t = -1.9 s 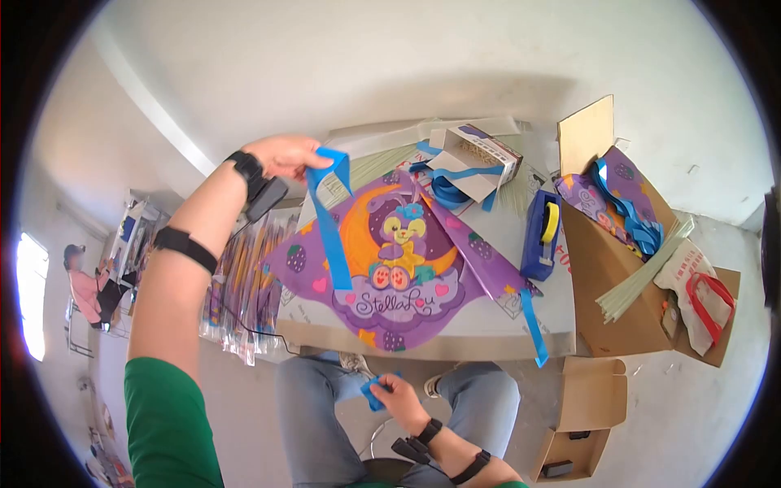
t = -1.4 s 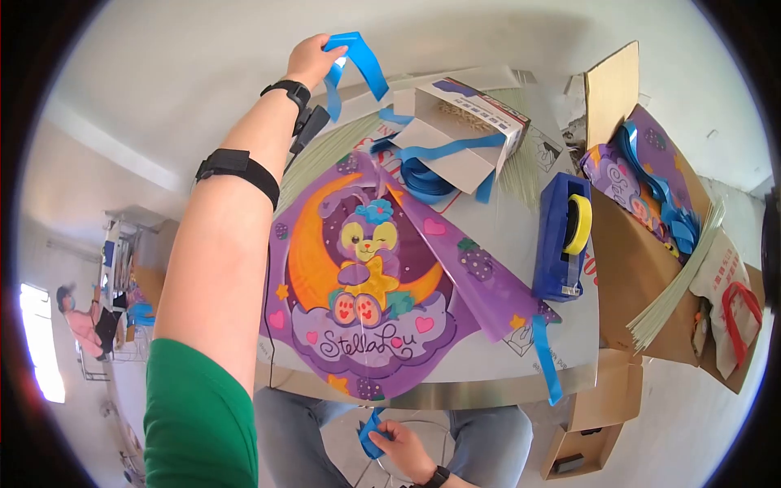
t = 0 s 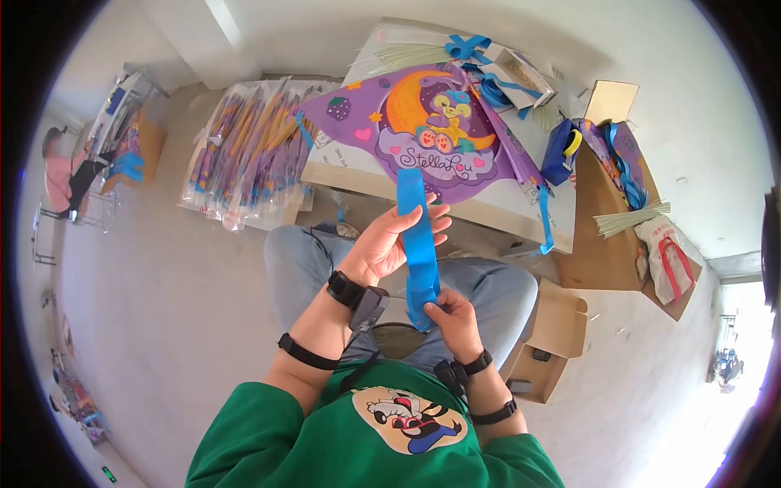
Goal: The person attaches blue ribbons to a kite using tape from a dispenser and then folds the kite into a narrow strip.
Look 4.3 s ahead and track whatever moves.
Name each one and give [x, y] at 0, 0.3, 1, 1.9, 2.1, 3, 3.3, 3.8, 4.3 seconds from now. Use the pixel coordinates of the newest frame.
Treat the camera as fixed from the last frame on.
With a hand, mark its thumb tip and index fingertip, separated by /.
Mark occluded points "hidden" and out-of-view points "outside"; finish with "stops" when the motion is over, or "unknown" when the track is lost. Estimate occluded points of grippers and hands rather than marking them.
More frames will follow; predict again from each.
blue ribbon: [419, 250] [418, 260] [462, 246] [456, 252] [450, 250] [407, 277] [426, 264] [440, 264] [456, 257]
left hand: [417, 204]/[436, 198] [425, 217]/[436, 206] [455, 268]/[463, 275] [427, 237]/[423, 196] [428, 236]/[434, 227] [386, 212]/[406, 242] [431, 270]/[446, 291] [432, 226]/[457, 232] [451, 252]/[444, 258]
right hand: [425, 304]/[432, 306] [426, 307]/[429, 301] [468, 242]/[463, 243] [480, 239]/[481, 244] [470, 243]/[473, 247] [475, 243]/[478, 237] [481, 239]/[487, 229] [453, 361]/[452, 341] [487, 268]/[473, 260]

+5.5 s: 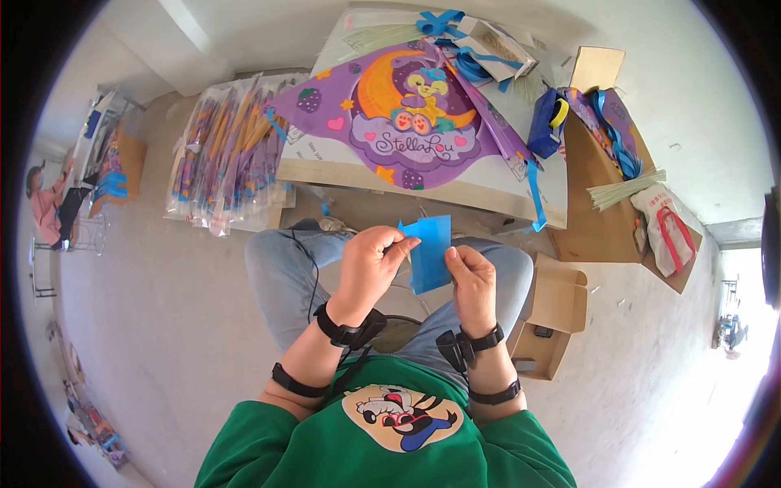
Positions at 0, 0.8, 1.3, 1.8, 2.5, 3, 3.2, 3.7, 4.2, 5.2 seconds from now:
blue ribbon: [428, 253] [416, 229] [422, 197] stops
piece of clear tape: hidden hidden hidden hidden hidden hidden hidden [556, 142] [555, 142] [470, 179]
left hand: [417, 242]/[401, 244] [418, 206]/[412, 204] [409, 215]/[419, 190] [405, 218]/[419, 191] stops
right hand: [448, 252]/[440, 261] [425, 221]/[428, 222] [422, 208]/[437, 203] [419, 208]/[436, 206] [429, 206]/[427, 190] [431, 207]/[428, 190] [438, 201]/[438, 185] [561, 142]/[562, 143] [560, 139]/[557, 142] [474, 168]/[472, 167]

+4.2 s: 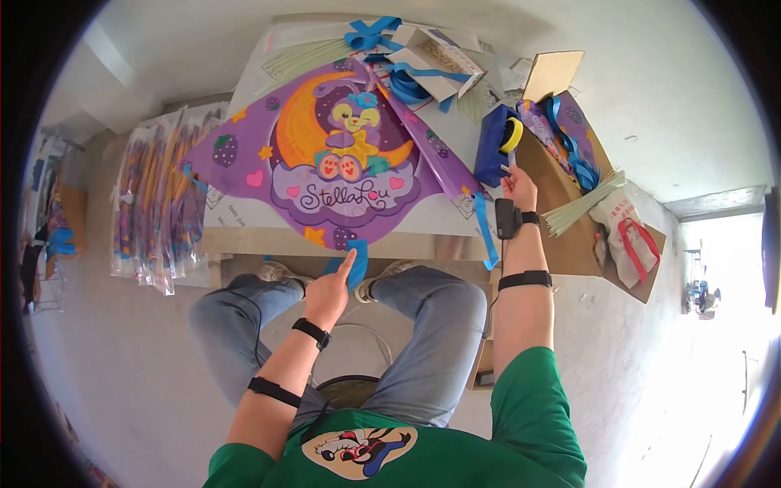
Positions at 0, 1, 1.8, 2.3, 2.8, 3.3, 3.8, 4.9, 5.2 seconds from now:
blue ribbon: hidden hidden hidden hidden hidden hidden hidden [373, 345] [402, 348]
piece of clear tape: [506, 167] [409, 232] [357, 241] [357, 239] [356, 239] [357, 238] [355, 242] hidden hidden
left hand: [338, 281]/[351, 249] [338, 283]/[351, 250] [337, 282]/[351, 249] [338, 283]/[351, 249] [339, 284]/[351, 249] [337, 283]/[351, 251] [338, 283]/[350, 251] [357, 347]/[334, 313] [377, 372]/[385, 364]
right hand: [511, 164]/[508, 167] [413, 220]/[411, 217] [361, 237]/[370, 231] [360, 236]/[372, 230] [361, 235]/[374, 229] [357, 232]/[375, 224] [356, 245]/[377, 234] [387, 322]/[383, 315] [438, 309]/[434, 307]

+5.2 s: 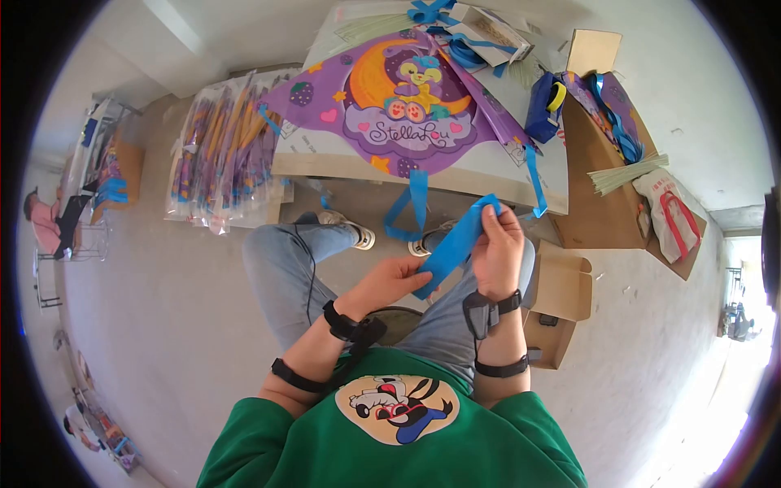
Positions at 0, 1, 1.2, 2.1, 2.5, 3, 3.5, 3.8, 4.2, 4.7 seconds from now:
blue ribbon: [454, 248] [438, 230] [400, 263] [408, 257] [410, 259] [404, 238] [396, 216] [388, 215] [388, 212] [396, 195]
left hand: [427, 274]/[436, 270] [411, 285]/[399, 285] [391, 248]/[390, 252] [398, 239]/[395, 247] [398, 241]/[398, 248] [395, 229]/[395, 232] [380, 217]/[383, 221] [368, 218]/[370, 221] [374, 212]/[377, 215] [373, 191]/[373, 189]
right hand: [491, 208]/[487, 206] [413, 271]/[417, 237] [407, 259]/[408, 247] [419, 251]/[425, 242] [418, 257]/[424, 235] [405, 256]/[406, 229] [405, 248]/[400, 229] [404, 255]/[410, 223] [386, 235]/[392, 215] [398, 196]/[398, 209]

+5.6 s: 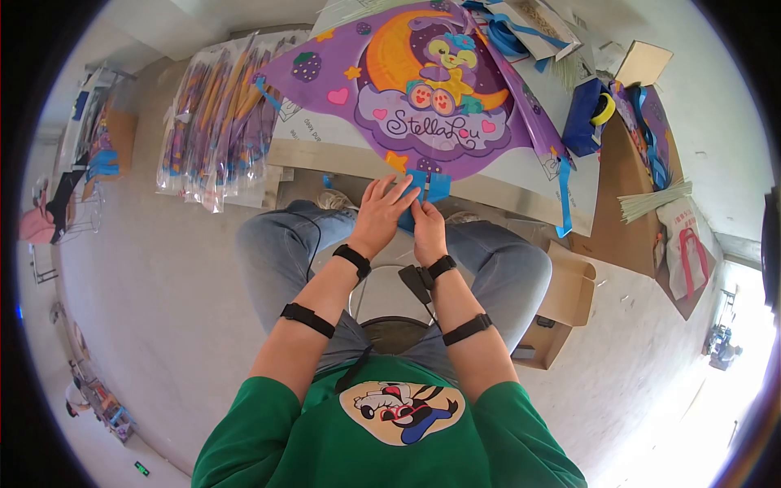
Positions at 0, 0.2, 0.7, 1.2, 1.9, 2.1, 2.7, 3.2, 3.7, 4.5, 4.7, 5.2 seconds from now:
piece of clear tape: hidden hidden hidden hidden hidden hidden hidden [599, 135] [592, 140] [564, 170] [548, 184] [543, 214]
right hand: [416, 199]/[407, 206] [415, 203]/[408, 210] [468, 248]/[466, 243] [485, 247]/[482, 243] [486, 245]/[483, 242] [485, 245]/[483, 242] [501, 236]/[496, 234] [595, 139]/[594, 142] [597, 140]/[595, 142] [575, 166]/[572, 168] [556, 179]/[554, 179] [546, 215]/[545, 211]

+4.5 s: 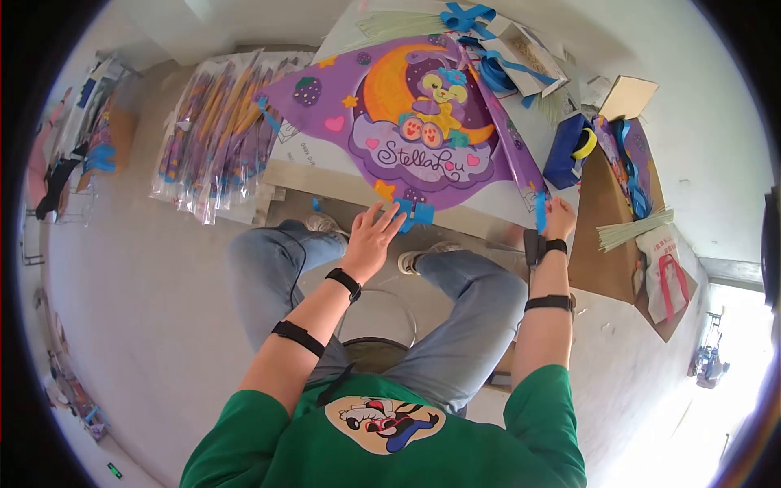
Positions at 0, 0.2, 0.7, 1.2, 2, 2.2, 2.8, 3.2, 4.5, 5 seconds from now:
purple cartoon kite: [421, 123] [421, 123] [421, 123] [421, 123] [421, 123] [421, 123] [421, 123] [421, 123] [419, 132] [471, 209]
blue ribbon: [423, 215] [423, 215] [423, 215] [423, 215] [423, 215] [423, 215] [423, 215] [423, 215] [423, 215] [518, 308]
blue ribbon: [405, 213] [405, 214] [405, 214] [403, 214] [391, 213] [391, 214] [394, 212] [393, 215] [402, 236] [501, 330]
piece of clear tape: [544, 203] [527, 215] [520, 243] [422, 212] [402, 199] [401, 200] [402, 199] [399, 202] hidden hidden
left hand: [383, 236]/[402, 215] [383, 235]/[403, 214] [384, 235]/[402, 215] [383, 236]/[401, 214] [381, 239]/[402, 214] [379, 240]/[402, 214] [381, 235]/[401, 215] [382, 235]/[401, 215] [393, 225]/[394, 200] [406, 151]/[405, 138]
right hand: [555, 198]/[552, 200] [535, 210]/[534, 210] [523, 244]/[523, 241] [430, 209]/[429, 207] [406, 196]/[417, 196] [407, 195]/[418, 196] [405, 192]/[413, 198] [401, 201]/[421, 214] [429, 216]/[430, 226] [563, 298]/[568, 280]

